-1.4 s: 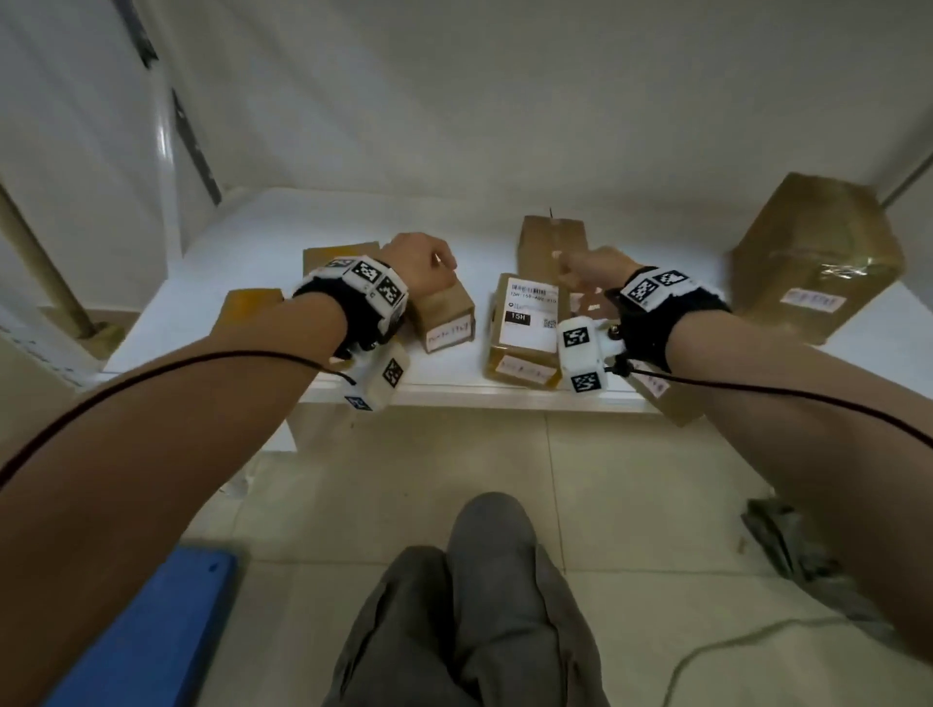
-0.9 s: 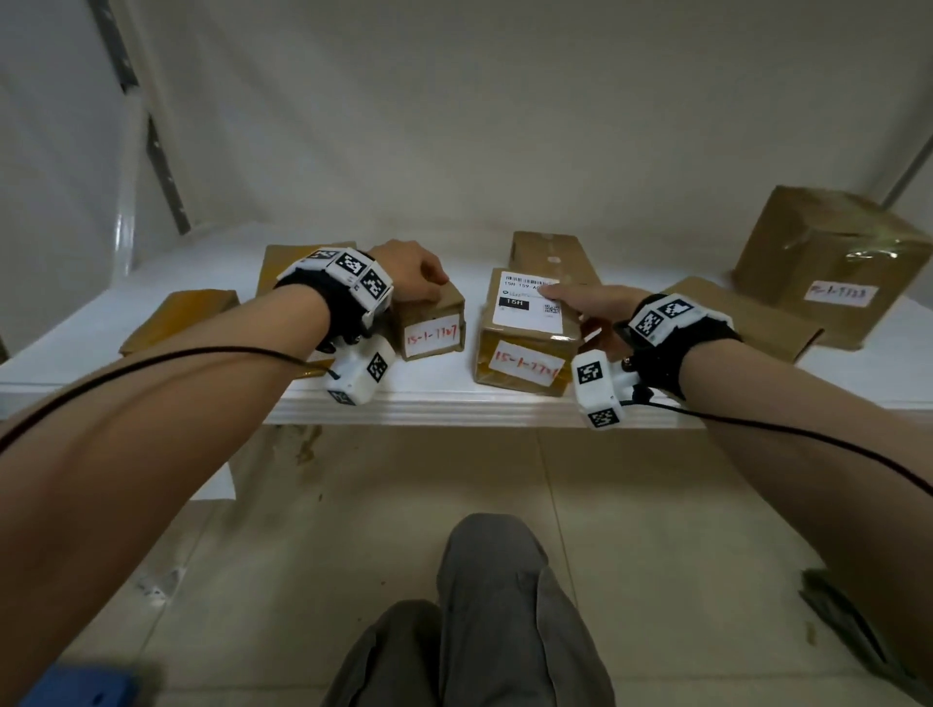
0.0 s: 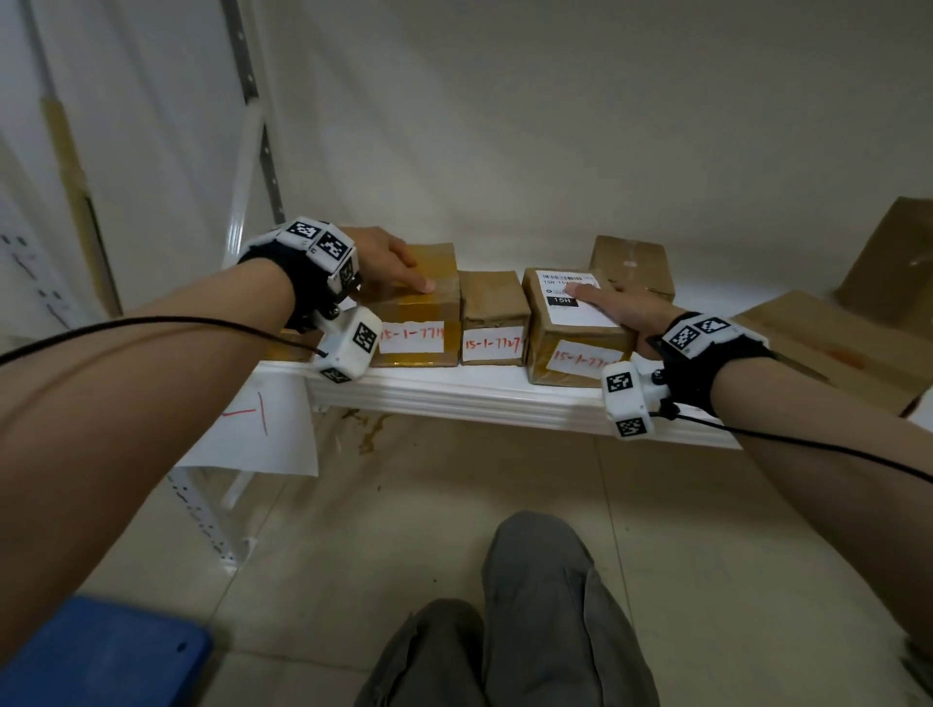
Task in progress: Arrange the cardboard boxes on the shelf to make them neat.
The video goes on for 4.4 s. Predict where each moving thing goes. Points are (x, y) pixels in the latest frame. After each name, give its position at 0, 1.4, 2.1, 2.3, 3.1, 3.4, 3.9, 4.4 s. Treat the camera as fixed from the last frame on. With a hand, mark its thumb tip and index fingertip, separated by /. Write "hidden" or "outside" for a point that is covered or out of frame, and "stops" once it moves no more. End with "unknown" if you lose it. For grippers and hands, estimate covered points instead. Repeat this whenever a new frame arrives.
tall yellow-taped cardboard box: (413, 306) (425, 188) (480, 208) (467, 209) (511, 130) (538, 183) (542, 280) (508, 282)
cardboard box with printed shipping label: (576, 328) (525, 314) (541, 294) (537, 295) (641, 198) (751, 198) (687, 265) (671, 260)
left hand: (432, 286)/(412, 264) (471, 156)/(406, 113) (532, 156)/(465, 151) (516, 159)/(451, 152) (566, 85)/(494, 73) (600, 167)/(532, 128) (588, 256)/(539, 219) (546, 226)/(486, 204)
right hand: (559, 284)/(575, 304) (555, 278)/(563, 305) (575, 274)/(555, 260) (513, 261)/(551, 269) (613, 185)/(661, 183) (683, 223)/(763, 199) (654, 259)/(697, 257) (708, 248)/(748, 259)

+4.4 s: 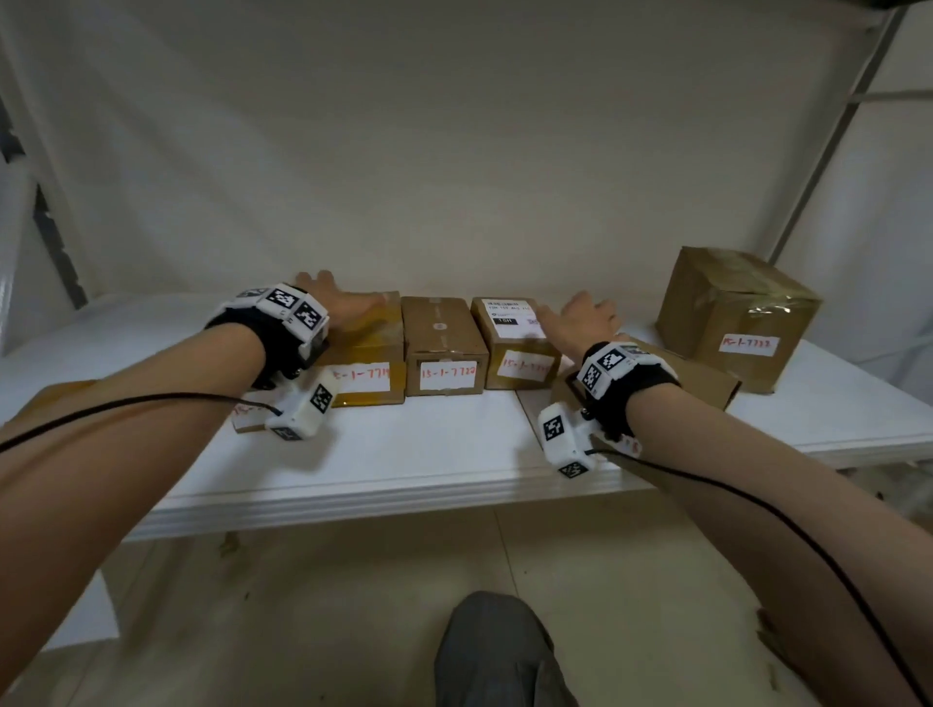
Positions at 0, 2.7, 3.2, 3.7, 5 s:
small flat yellow-taped box: (51, 402) (204, 357) (205, 348) (216, 333) (237, 311)
small brown cardboard box: (255, 414) (270, 353) (267, 348) (273, 335) (296, 311)
wide flat cardboard box: (685, 382) (599, 370) (596, 355) (569, 311) (570, 302)
left hand: (384, 297)/(321, 275) (273, 368)/(247, 356) (267, 355)/(215, 353) (296, 349)/(227, 341) (332, 351)/(268, 290)
right hand: (541, 307)/(577, 312) (648, 381)/(671, 374) (639, 365)/(672, 395) (534, 345)/(558, 348) (543, 324)/(565, 350)

